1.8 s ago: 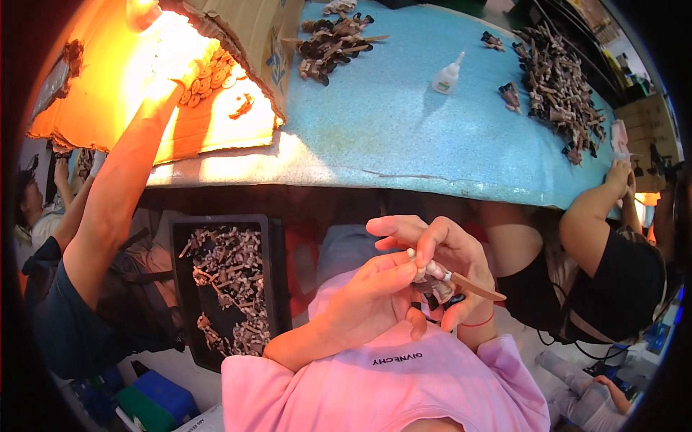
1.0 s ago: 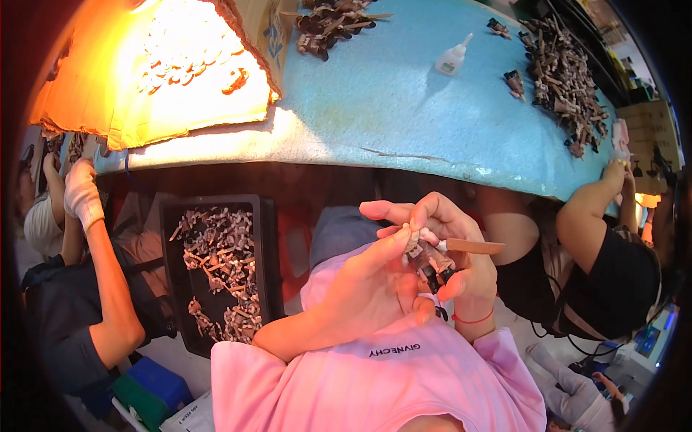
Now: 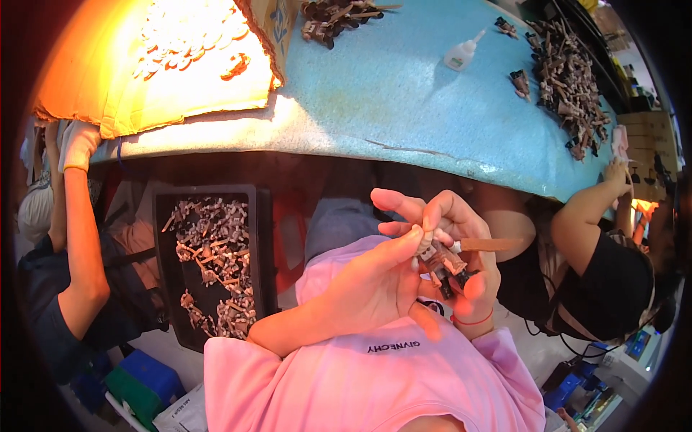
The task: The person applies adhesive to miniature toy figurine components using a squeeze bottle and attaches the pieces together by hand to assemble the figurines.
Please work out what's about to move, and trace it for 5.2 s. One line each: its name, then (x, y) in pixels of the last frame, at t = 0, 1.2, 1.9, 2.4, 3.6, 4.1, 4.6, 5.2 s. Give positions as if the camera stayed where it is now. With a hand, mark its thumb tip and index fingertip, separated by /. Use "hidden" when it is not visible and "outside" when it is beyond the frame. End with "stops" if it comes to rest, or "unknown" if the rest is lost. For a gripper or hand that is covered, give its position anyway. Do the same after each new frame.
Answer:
brown toy figurine with sword: (441, 261) (424, 274) (432, 279) (443, 275) (461, 247) (467, 244) (457, 247) (451, 249)
left hand: (408, 229)/(455, 243) (427, 298)/(422, 252) (436, 300)/(439, 264) (435, 299)/(447, 259) (434, 268)/(467, 233) (457, 273)/(471, 236) (439, 263)/(469, 240) (437, 269)/(464, 245)
right hand: (479, 289)/(428, 218) (429, 305)/(423, 206) (452, 301)/(421, 205) (455, 296)/(452, 182) (477, 280)/(482, 164) (478, 268)/(490, 162) (468, 272)/(481, 165) (454, 273)/(480, 170)

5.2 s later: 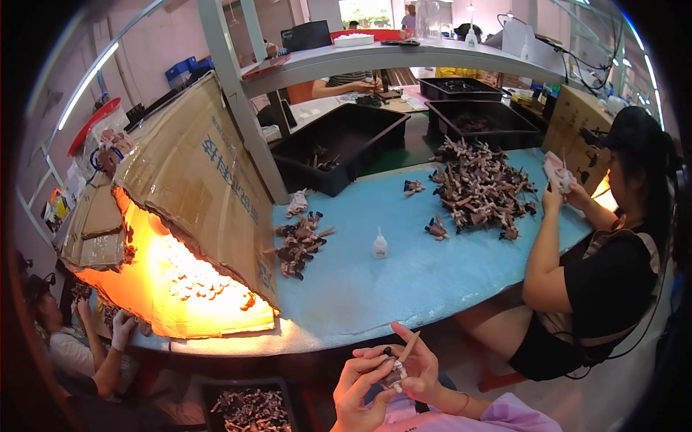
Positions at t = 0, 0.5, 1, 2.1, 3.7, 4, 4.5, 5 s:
brown toy figurine with sword: (391, 373) (400, 364) (398, 363) (376, 358) (363, 362) (356, 353) (346, 327) (318, 258)
left hand: (393, 387)/(393, 367) (407, 383)/(399, 356) (404, 378)/(398, 353) (387, 373)/(374, 348) (344, 355)/(370, 357) (344, 351)/(368, 346) (331, 345)/(342, 326) (344, 363)/(349, 345)
right hand: (397, 384)/(394, 324) (416, 373)/(395, 315) (411, 364)/(393, 317) (382, 368)/(382, 318) (375, 383)/(377, 349) (378, 367)/(374, 343) (359, 319)/(353, 313) (341, 245)/(336, 229)

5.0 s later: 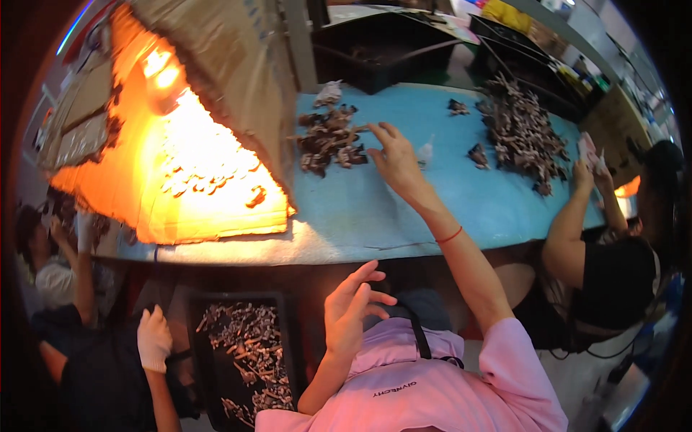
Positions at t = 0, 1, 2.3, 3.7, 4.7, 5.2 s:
brown toy figurine with sword: (478, 157) (467, 163) (473, 278) (407, 283) (443, 294) (447, 292)
white glue squeeze bottle: (424, 154) (424, 154) (424, 154) (424, 154) (464, 195) (479, 215)
left hand: (366, 289)/(373, 267) (434, 286)/(437, 271) (437, 283)/(433, 265) (392, 298)/(402, 288) (411, 281)/(414, 278) (418, 276)/(418, 272)
right hand: (373, 148)/(371, 129) (453, 173)/(454, 165) (449, 279)/(451, 271) (453, 197)/(453, 178) (445, 195)/(440, 192) (464, 205)/(450, 206)

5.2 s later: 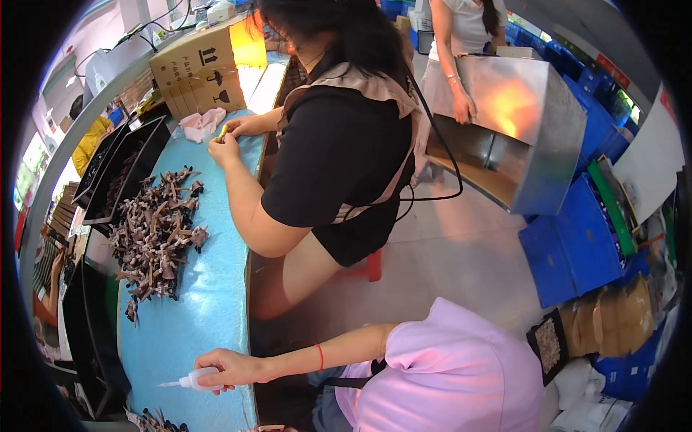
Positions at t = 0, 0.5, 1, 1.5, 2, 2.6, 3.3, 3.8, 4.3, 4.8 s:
brown toy figurine with sword: (270, 429) outside outside outside outside outside outside outside outside outside
white glue squeeze bottle: (202, 379) (215, 385) (237, 410) outside outside outside outside outside outside outside
left hand: outside/(259, 431) outside (266, 431)/outside outside outside outside outside outside outside outside
right hand: (198, 383)/(202, 387) (212, 392)/(209, 388) (253, 411)/(240, 398) outside/(259, 424) outside outside outside/(269, 423) outside/(273, 429) outside outside

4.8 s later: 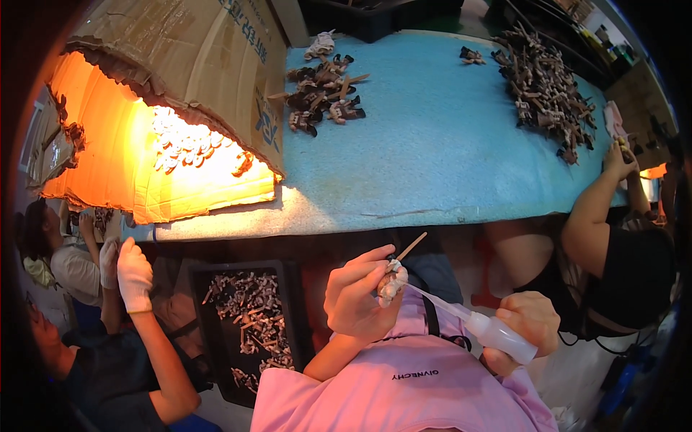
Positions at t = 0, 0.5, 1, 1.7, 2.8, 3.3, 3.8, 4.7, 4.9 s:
brown toy figurine with sword: (390, 281) (390, 282) (392, 277) (390, 275) (386, 274) (392, 270) (381, 276) (320, 277) (300, 294)
white glue squeeze bottle: (500, 337) (499, 340) (502, 344) (490, 343) (492, 329) (523, 237) (468, 143) (475, 130) (475, 130)
left hand: (404, 280)/(386, 268) (404, 276)/(383, 268) (402, 276)/(382, 264) (401, 276)/(381, 264) (398, 280)/(378, 266) (388, 272)/(381, 261) (370, 270)/(364, 268) (331, 277)/(308, 268) (314, 290)/(290, 284)
right hand: (475, 355)/(501, 319) (477, 358)/(506, 323) (477, 363)/(506, 325) (463, 359)/(487, 325) (465, 347)/(492, 310) (526, 252)/(513, 218) (466, 153)/(470, 138) (357, 187)/(341, 178) (280, 206)/(256, 203)

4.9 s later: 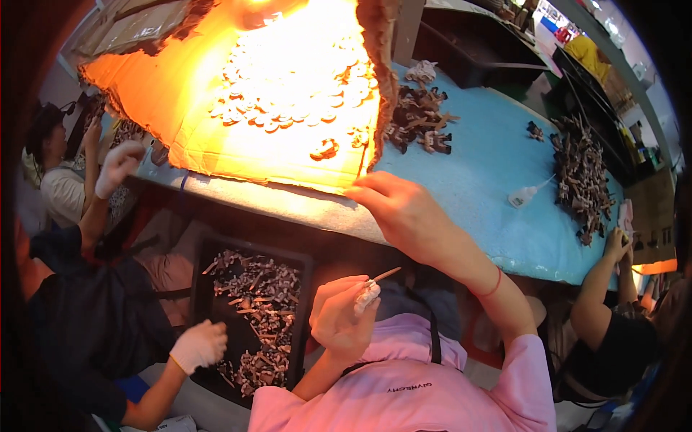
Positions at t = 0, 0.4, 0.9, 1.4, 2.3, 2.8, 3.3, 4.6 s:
brown toy figurine with sword: (365, 298) (346, 305) (334, 307) (328, 310) (317, 315) (301, 289) (326, 308) (430, 262)
left hand: (377, 297)/(362, 286) (359, 305)/(341, 296) (347, 309)/(328, 298) (341, 312)/(324, 300) (329, 320)/(312, 307) (253, 290)/(253, 277) (338, 313)/(327, 306) (421, 263)/(424, 254)
right hand: (373, 207)/(353, 195) (334, 167)/(330, 168) (349, 136)/(351, 134) (339, 97)/(342, 97) (360, 92)/(363, 81) (337, 87)/(339, 75) (289, 167)/(291, 162) (460, 273)/(455, 259)

